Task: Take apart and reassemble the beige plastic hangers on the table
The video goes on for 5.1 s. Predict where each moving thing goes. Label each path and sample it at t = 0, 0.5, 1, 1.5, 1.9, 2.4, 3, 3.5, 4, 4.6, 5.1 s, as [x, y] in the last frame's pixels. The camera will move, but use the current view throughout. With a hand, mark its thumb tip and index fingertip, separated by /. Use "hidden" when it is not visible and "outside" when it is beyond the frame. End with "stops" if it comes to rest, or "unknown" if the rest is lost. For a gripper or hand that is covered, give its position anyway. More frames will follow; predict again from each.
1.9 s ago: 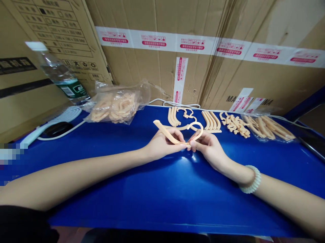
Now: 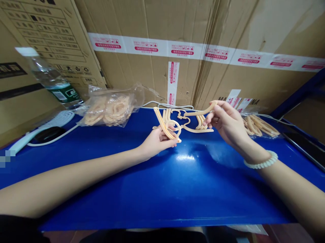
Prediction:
beige plastic hanger arm: [164, 128] [163, 127] [162, 129] [166, 126] [168, 129] [166, 126] [157, 122] [168, 130] [168, 134] stops
beige plastic hanger hook: [176, 126] [171, 131] [173, 133] [174, 131] [178, 130] [186, 126] [177, 110] [188, 118] [187, 122] stops
beige plastic hanger arm: [204, 112] [191, 117] [199, 124] [196, 127] [195, 128] [197, 129] [195, 125] [199, 135] stops
left hand: [180, 142]/[174, 131] [179, 143]/[174, 131] [179, 144]/[175, 131] [180, 145]/[175, 137] [180, 146]/[176, 136] [178, 141]/[173, 133] [162, 120]/[157, 119] [157, 120]/[153, 121] [161, 129]/[163, 127] [163, 134]/[167, 130] [161, 134]/[167, 131]
right hand: [213, 104]/[211, 105] [192, 128]/[195, 123] [184, 139]/[184, 135] [183, 143]/[183, 139] [182, 145]/[183, 140] [180, 142]/[181, 139] [202, 124]/[203, 121] [207, 133]/[207, 133] [208, 135]/[207, 132] [209, 135]/[210, 131] [208, 138]/[212, 135]

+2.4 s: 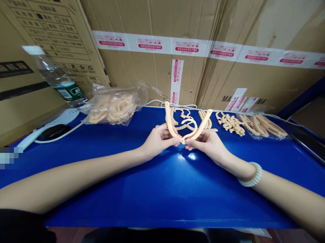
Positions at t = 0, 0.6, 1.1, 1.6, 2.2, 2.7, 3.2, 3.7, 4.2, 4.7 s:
beige plastic hanger arm: [170, 126] [161, 121] [171, 130] [171, 134] stops
beige plastic hanger hook: [190, 126] [181, 109] [192, 118] [190, 122] stops
beige plastic hanger arm: [201, 128] [199, 125] [203, 135] stops
left hand: [182, 140]/[177, 133] [166, 119]/[161, 118] [161, 119]/[157, 120] [164, 128]/[166, 126] [166, 133]/[170, 129] [164, 133]/[170, 130] [163, 126]/[165, 125] [161, 124]/[162, 123] [164, 129]/[165, 126] [167, 135]/[169, 130]
right hand: [184, 142]/[185, 139] [206, 124]/[207, 121] [211, 133]/[211, 132] [213, 135]/[211, 132] [213, 135]/[214, 131] [212, 137]/[216, 135] stops

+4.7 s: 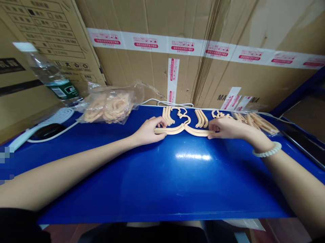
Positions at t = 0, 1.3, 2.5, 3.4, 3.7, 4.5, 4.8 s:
beige plastic hanger hook: [182, 111] [182, 111] [183, 109] [188, 103] [201, 118] [191, 129] [191, 127]
beige plastic hanger arm: [164, 115] [164, 115] [164, 115] [164, 115] [161, 116] [169, 113] [175, 124]
left hand: [164, 133]/[165, 128] [154, 125]/[167, 121] [156, 124]/[168, 122] [157, 123]/[168, 122] [157, 120]/[167, 121] [167, 120]/[172, 120] [176, 134]/[179, 135]
right hand: [209, 137]/[213, 134] [209, 136]/[212, 134] [187, 109]/[183, 110] [193, 99]/[191, 102] [201, 119]/[199, 118] [196, 133]/[192, 131] [193, 136]/[192, 133]

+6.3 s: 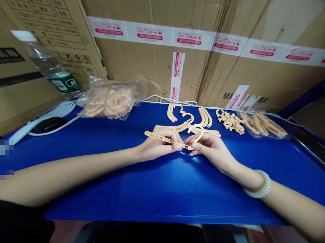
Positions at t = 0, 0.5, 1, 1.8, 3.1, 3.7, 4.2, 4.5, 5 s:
beige plastic hanger hook: [198, 132] [196, 131] [198, 133] [199, 133] [190, 128] stops
beige plastic hanger arm: [165, 139] [166, 143] [166, 144] [169, 132] [169, 127] stops
left hand: [183, 147]/[174, 151] [184, 149]/[174, 153] [185, 150]/[175, 154] [184, 145]/[180, 130] stops
right hand: [190, 145]/[188, 144] [189, 145]/[190, 145] [188, 145]/[192, 147] [187, 144]/[191, 146] [204, 130]/[199, 129] [203, 132]/[198, 130] [206, 125]/[199, 126] [203, 124]/[198, 126] [218, 115]/[214, 110]

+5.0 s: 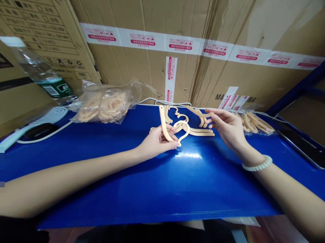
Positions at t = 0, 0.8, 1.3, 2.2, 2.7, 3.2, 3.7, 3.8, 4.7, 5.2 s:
beige plastic hanger hook: [184, 128] [185, 128] [172, 134] [174, 135] [174, 135] [177, 134] [183, 128] [183, 126] [183, 118] [191, 124]
beige plastic hanger arm: [164, 128] [164, 128] [163, 129] [164, 130] [166, 128] [166, 128] [166, 127] [165, 127] [158, 129] [165, 138]
beige plastic hanger arm: [202, 115] [193, 118] [201, 127] [198, 131] [200, 134] [200, 133] [199, 130] [200, 130] [195, 134] [198, 137]
left hand: [180, 145]/[175, 133] [180, 146]/[174, 133] [179, 146]/[174, 133] [178, 149]/[176, 136] [181, 148]/[177, 140] [182, 148]/[177, 141] [182, 146]/[174, 139] [181, 145]/[175, 139] [165, 124]/[160, 124] [161, 130]/[159, 130]
right hand: [210, 114]/[207, 110] [200, 127]/[203, 120] [189, 141]/[191, 133] [186, 144]/[186, 137] [186, 146]/[186, 142] [185, 148]/[184, 142] [184, 145]/[184, 140] [184, 145]/[184, 140] [205, 132]/[203, 133] [207, 135]/[209, 139]

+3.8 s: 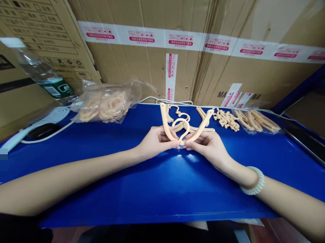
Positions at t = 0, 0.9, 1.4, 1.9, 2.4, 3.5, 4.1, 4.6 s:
beige plastic hanger hook: [183, 126] [184, 117] [192, 123] [188, 118] stops
beige plastic hanger arm: [166, 126] [158, 128] [166, 138] [168, 136] [168, 135] [171, 136] [170, 135] [170, 137]
beige plastic hanger arm: [201, 130] [196, 134] [200, 137] [200, 139] [200, 136] stops
left hand: [182, 145]/[176, 138] [165, 123]/[160, 123] [161, 129]/[160, 130] [172, 147]/[176, 148] [172, 148]/[176, 148] [175, 147]/[175, 130] [166, 132]/[172, 131] [166, 127]/[170, 125]
right hand: [185, 144]/[185, 139] [206, 132]/[205, 132] [209, 134]/[210, 138] [208, 138]/[210, 140] [210, 135]/[211, 137] [206, 132]/[203, 130] [208, 134]/[205, 130] [211, 132]/[207, 127]

